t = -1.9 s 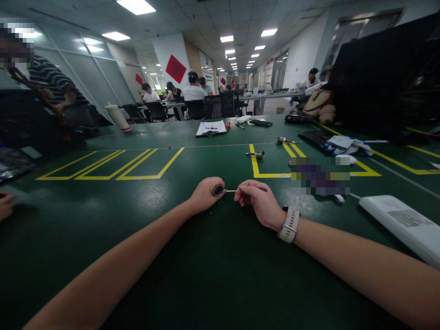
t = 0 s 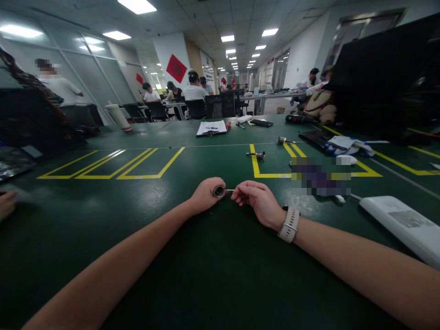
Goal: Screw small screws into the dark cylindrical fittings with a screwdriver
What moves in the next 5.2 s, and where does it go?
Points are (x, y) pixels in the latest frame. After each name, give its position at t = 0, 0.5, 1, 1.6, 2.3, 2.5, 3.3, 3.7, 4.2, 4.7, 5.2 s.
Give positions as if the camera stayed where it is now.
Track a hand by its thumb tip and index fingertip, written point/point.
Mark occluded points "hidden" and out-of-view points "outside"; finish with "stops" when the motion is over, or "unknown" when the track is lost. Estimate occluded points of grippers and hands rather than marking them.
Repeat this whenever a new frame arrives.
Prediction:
dark cylindrical metal fitting: (219, 192) (219, 193) (216, 191) (218, 190) (202, 172) (201, 170) (228, 204) (240, 219) (246, 226) (251, 233) (250, 237)
purple-handled screwdriver: (242, 191) (242, 191) (240, 190) (242, 191) (224, 201) (210, 228) (286, 225) (293, 237) (301, 268) (298, 292) (291, 292)
small black ring-shaped screw: hidden hidden hidden hidden hidden hidden (266, 259) (266, 259) (266, 256) (253, 238) hidden
left hand: (227, 191)/(222, 194) (225, 191)/(222, 194) (227, 193)/(221, 194) (228, 191)/(221, 193) (210, 171)/(204, 169) (209, 169)/(203, 167) (234, 211)/(234, 194) (239, 226)/(242, 207) (244, 231)/(246, 212) (255, 243)/(254, 220) (256, 243)/(256, 228)
right hand: (240, 187)/(236, 193) (240, 187)/(238, 193) (241, 187)/(238, 193) (242, 188)/(241, 195) (218, 208)/(215, 203) (212, 239)/(202, 236) (284, 225)/(272, 228) (288, 228)/(288, 246) (290, 271)/(288, 283) (292, 295)/(281, 291) (282, 295)/(272, 288)

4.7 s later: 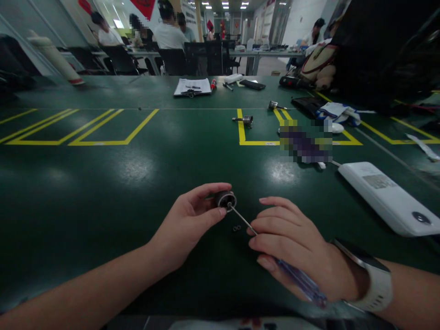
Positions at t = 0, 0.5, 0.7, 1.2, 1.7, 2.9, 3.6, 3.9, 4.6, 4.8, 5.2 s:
dark cylindrical metal fitting: (227, 201) (225, 205) (226, 207) (227, 207) (226, 207) (224, 191) (230, 201) (228, 204) stops
purple-handled screwdriver: (269, 254) (262, 254) (263, 258) (265, 261) (264, 261) (275, 234) (271, 239) (267, 241) (265, 247) (264, 251) (260, 248)
left hand: (230, 210)/(231, 187) (231, 210)/(232, 196) (232, 210)/(234, 196) (232, 210)/(236, 194) (233, 207)/(237, 193) (229, 196)/(225, 179) (234, 209)/(234, 188) (233, 207)/(233, 192) (230, 204)/(234, 191) (230, 204)/(233, 191) (231, 208)/(236, 193)
right hand: (262, 257)/(252, 255) (252, 258)/(244, 252) (253, 261)/(245, 255) (254, 260)/(245, 258) (255, 259)/(244, 256) (263, 233)/(261, 245) (260, 241)/(249, 238) (256, 243)/(247, 240) (255, 251)/(245, 248) (253, 253)/(243, 251) (251, 250)/(245, 249)

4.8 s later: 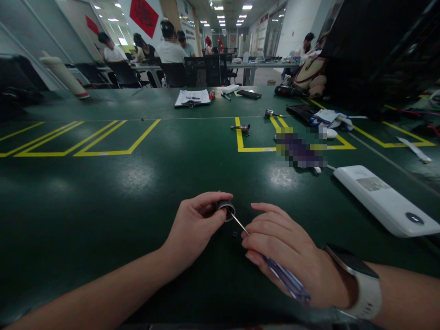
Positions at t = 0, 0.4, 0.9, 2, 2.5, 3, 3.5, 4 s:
dark cylindrical metal fitting: (225, 210) (228, 212) (227, 210) (218, 190) (220, 196) (220, 196) (221, 195) (230, 208)
purple-handled screwdriver: (262, 253) (258, 251) (261, 254) (267, 238) (277, 226) (264, 209) (266, 229) (270, 243)
small black ring-shaped screw: (234, 234) (234, 234) (234, 234) (234, 229) (233, 208) (231, 207) (238, 216) hidden
left hand: (230, 209)/(233, 196) (231, 213)/(235, 199) (232, 211)/(235, 197) (225, 196)/(219, 181) (225, 199)/(220, 185) (225, 198)/(222, 185) (223, 198)/(222, 183) (231, 210)/(234, 193)
right hand: (252, 256)/(242, 254) (250, 253)/(244, 252) (252, 253)/(241, 252) (257, 239)/(254, 251) (265, 228)/(254, 231) (255, 210)/(249, 217) (258, 235)/(254, 240) (257, 246)/(248, 244)

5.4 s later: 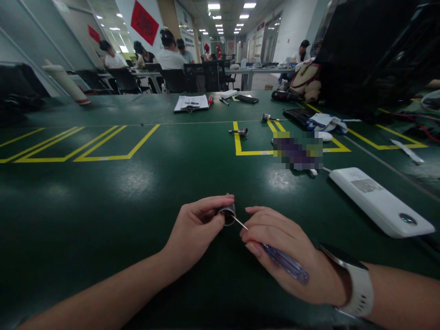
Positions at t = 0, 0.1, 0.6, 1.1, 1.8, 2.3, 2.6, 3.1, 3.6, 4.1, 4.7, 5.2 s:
dark cylindrical metal fitting: (227, 214) (227, 214) (225, 216) (205, 185) (199, 168) (200, 173) stops
purple-handled screwdriver: (262, 245) (262, 245) (261, 249) (256, 220) (227, 176) (225, 178) (225, 176) (225, 178) (223, 175) (225, 176) (224, 179) (223, 175)
left hand: (229, 216)/(235, 201) (229, 216)/(236, 201) (228, 215)/(236, 206) (213, 195)/(213, 176) (210, 172)/(205, 169) (209, 172)/(203, 175) stops
right hand: (252, 249)/(240, 247) (252, 249)/(240, 247) (251, 254)/(238, 250) (250, 226)/(240, 226) (217, 176)/(215, 177) (214, 179)/(211, 182) (219, 173)/(214, 177) (215, 180)/(211, 183) (220, 174)/(212, 176) (218, 177)/(211, 180) (215, 181)/(209, 185) (220, 175)/(214, 178)

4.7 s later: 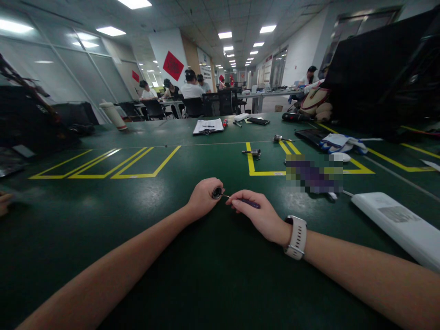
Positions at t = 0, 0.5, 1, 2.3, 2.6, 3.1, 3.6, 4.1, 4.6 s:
right hand: (233, 202)/(228, 206) (238, 196)/(232, 199) (238, 196)/(232, 199) (238, 197)/(232, 199) (235, 200)/(229, 203) (239, 192)/(235, 195) (238, 193)/(234, 197) (241, 191)/(237, 195) (244, 192)/(241, 196)

